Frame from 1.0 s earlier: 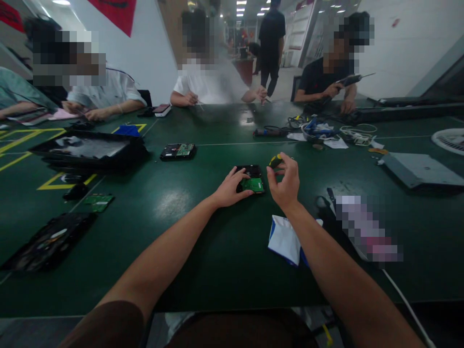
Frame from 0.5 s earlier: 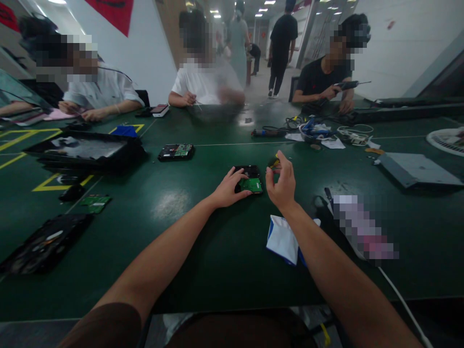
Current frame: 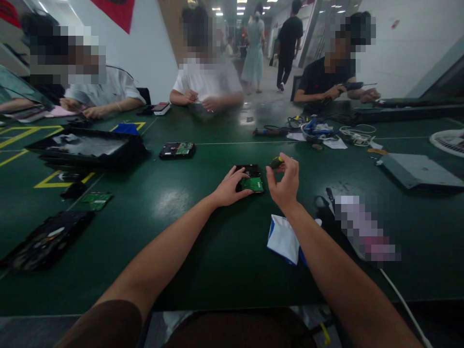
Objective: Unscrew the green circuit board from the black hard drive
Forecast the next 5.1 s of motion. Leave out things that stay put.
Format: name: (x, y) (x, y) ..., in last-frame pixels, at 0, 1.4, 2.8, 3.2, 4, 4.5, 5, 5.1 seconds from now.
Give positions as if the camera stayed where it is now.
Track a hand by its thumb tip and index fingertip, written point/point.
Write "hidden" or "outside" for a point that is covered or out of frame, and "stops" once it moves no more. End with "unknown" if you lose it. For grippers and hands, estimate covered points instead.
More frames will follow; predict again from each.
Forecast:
yellow and black screwdriver: (276, 162) (271, 159) (266, 162) stops
right hand: (270, 169)/(281, 151) (268, 165)/(270, 150) (265, 150)/(266, 154) (266, 149)/(265, 152) stops

